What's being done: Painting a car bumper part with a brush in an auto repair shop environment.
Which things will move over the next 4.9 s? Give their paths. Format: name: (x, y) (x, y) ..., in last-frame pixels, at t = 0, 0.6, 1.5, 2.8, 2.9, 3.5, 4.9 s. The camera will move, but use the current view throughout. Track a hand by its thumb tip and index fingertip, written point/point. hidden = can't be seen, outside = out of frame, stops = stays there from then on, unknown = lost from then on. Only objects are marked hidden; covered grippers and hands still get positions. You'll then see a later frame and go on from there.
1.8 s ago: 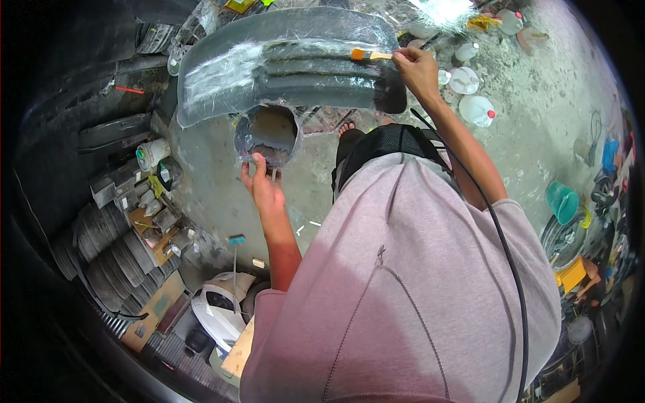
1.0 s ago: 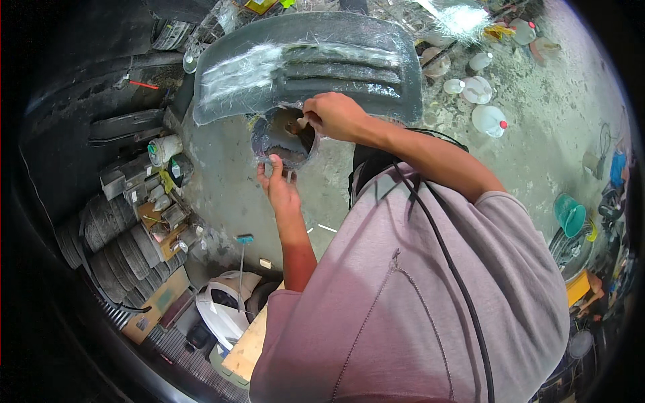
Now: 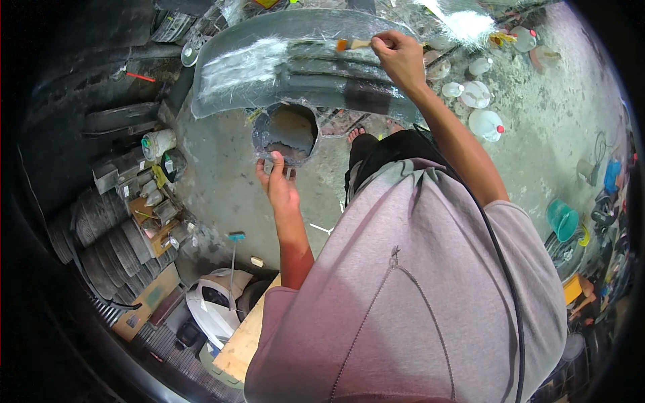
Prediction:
paintbrush with wooden handle: (359, 44) (388, 58) (329, 101) (319, 53) (302, 53) (334, 46) (303, 107)
right hand: (378, 41)/(378, 39) (410, 60)/(411, 60) (360, 102)/(354, 93) (350, 64)/(337, 54) (326, 64)/(312, 57) (350, 59)/(344, 50) (326, 94)/(321, 92)

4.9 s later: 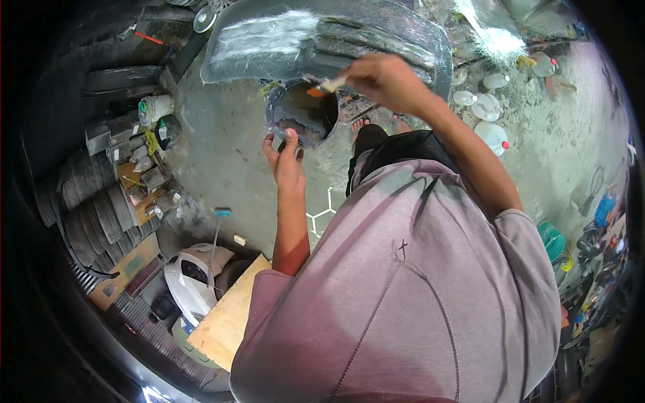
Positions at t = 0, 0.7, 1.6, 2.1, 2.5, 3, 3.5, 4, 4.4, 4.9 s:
paintbrush with wooden handle: (331, 86) (326, 55) (420, 26) (331, 89) (351, 43) (376, 37) (353, 31) (400, 35) (426, 56) (422, 54)
right hand: (358, 77)/(352, 74) (352, 47)/(347, 47) (439, 24)/(440, 22) (342, 91)/(334, 82) (380, 48)/(373, 44) (397, 58)/(385, 44) (377, 53)/(366, 40) (422, 55)/(416, 39) (437, 81)/(431, 64) (438, 75)/(426, 58)

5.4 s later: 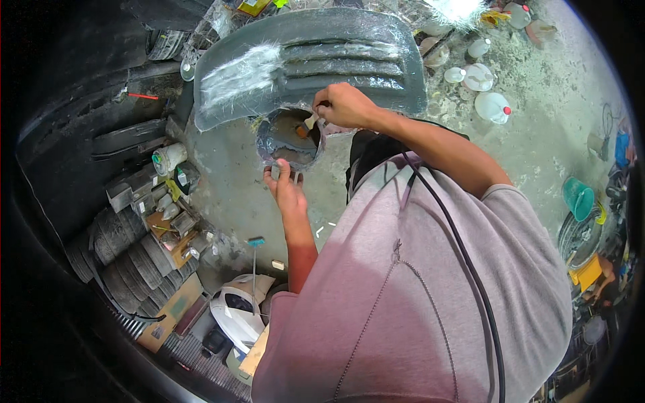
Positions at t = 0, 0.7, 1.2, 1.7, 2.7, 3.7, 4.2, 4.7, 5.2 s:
paintbrush with wooden handle: (310, 121) (384, 42) (381, 39) (385, 43) (312, 60) (354, 36) (316, 49) (305, 37) (306, 46)
left hand: (280, 160)/(268, 164) (287, 161)/(273, 163) (293, 160)/(279, 162) (293, 157)/(281, 159) (296, 159)/(280, 162) (291, 159)/(278, 164) (291, 159)/(278, 165) (292, 156)/(280, 160) (299, 147)/(287, 153)
right hand: (322, 113)/(316, 109) (393, 33)/(395, 31) (388, 29)/(394, 30) (392, 28)/(396, 28) (339, 66)/(329, 61) (367, 25)/(369, 23) (325, 37)/(329, 35) (308, 38)/(316, 32) (294, 35)/(295, 32)

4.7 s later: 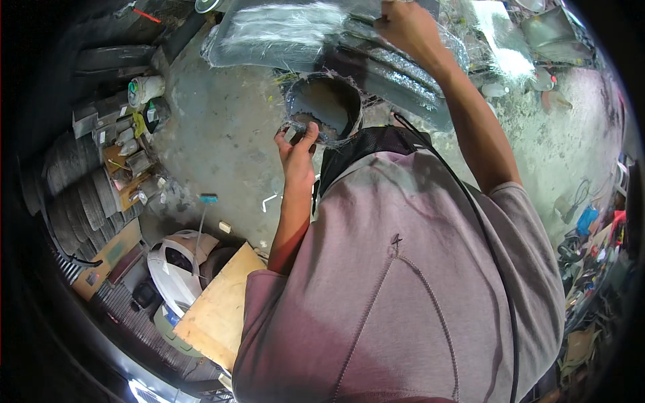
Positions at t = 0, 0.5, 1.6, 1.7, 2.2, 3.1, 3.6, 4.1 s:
paintbrush with wooden handle: (381, 19) (381, 28) outside (381, 5) (388, 15) (434, 50) (451, 77) (421, 68)
dark plastic resin container with handle: (321, 109) (330, 104) (333, 100) (331, 99) (331, 101) (331, 102) (327, 103) (323, 104)
left hand: (313, 124)/(289, 123) (327, 119)/(302, 119) (342, 110)/(313, 112) (339, 109)/(311, 110) (334, 109)/(306, 107) (324, 113)/(297, 113) (320, 115)/(291, 116) (313, 115)/(285, 118)
right hand: (384, 21)/(392, 20) (378, 13)/(377, 11) outside outside (413, 10)/(413, 11) (454, 50)/(453, 53) (467, 79)/(466, 77) (437, 87)/(434, 78)

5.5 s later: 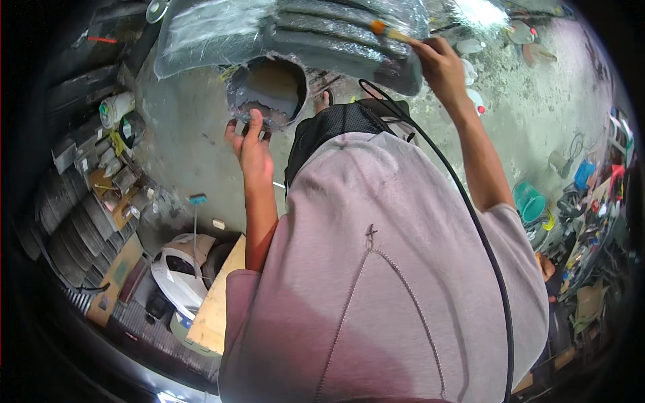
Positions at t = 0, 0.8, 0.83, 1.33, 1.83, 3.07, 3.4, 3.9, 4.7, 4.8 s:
paintbrush with wooden handle: (396, 35) (357, 27) (354, 31) (363, 34) (372, 49) (418, 68) (356, 38) (408, 55) (422, 83) (366, 98)
dark plastic resin container with handle: (267, 92) (266, 89) (266, 89) (264, 90) (236, 116) (253, 224) (254, 214) (261, 173) (276, 161) (286, 146)
left hand: (255, 111)/(236, 116) (253, 107)/(233, 114) (252, 107)/(233, 113) (255, 108)/(232, 112) (215, 142)/(218, 132) (245, 249)/(239, 233) (246, 242)/(237, 224) (245, 205)/(235, 183) (260, 188)/(244, 172) (268, 174)/(249, 160)
right hand: (418, 50)/(408, 39) (389, 39)/(379, 32) (380, 40)/(369, 33) (392, 50)/(381, 40) (398, 66)/(388, 55) (436, 86)/(434, 78) (383, 47)/(372, 39) (437, 75)/(431, 65) (449, 104)/(446, 93) (411, 112)/(402, 100)

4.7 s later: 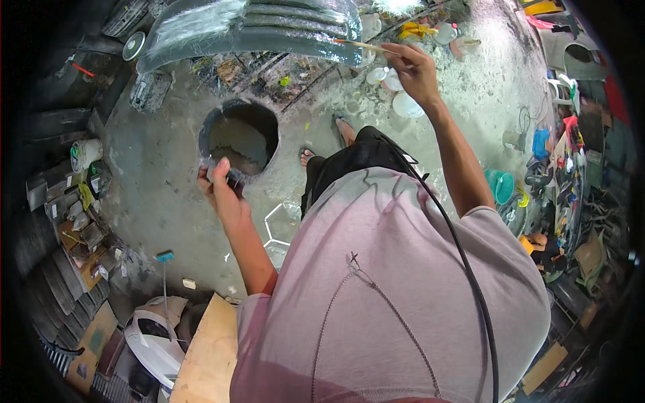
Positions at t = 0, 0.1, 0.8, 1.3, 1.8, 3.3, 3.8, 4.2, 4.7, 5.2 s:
paintbrush with wooden handle: (363, 45) (319, 45) (336, 3) (336, 20) (331, 13) (318, 9) (317, 21) (333, 17) (340, 6) (347, 16)
dark plastic resin container with handle: (240, 138) (250, 117) (286, 79) (269, 75) (270, 72) (284, 67) (294, 58) (298, 50) (258, 71) (244, 74)
left hand: (223, 160)/(207, 159) (232, 139)/(212, 142) (282, 94)/(259, 114) (261, 90)/(240, 112) (264, 87)/(243, 109) (279, 77)/(254, 99) (294, 61)/(261, 83) (294, 58)/(265, 77) (252, 87)/(235, 107) (241, 85)/(226, 108)
right hand: (389, 58)/(384, 48) (357, 50)/(348, 41) (353, 7)/(347, 5) (352, 25)/(352, 24) (343, 17)/(341, 15) (323, 8)/(326, 6) (330, 6)/(323, 3) (356, 2)/(349, 5) (360, 12)/(355, 7) (362, 20)/(357, 16)

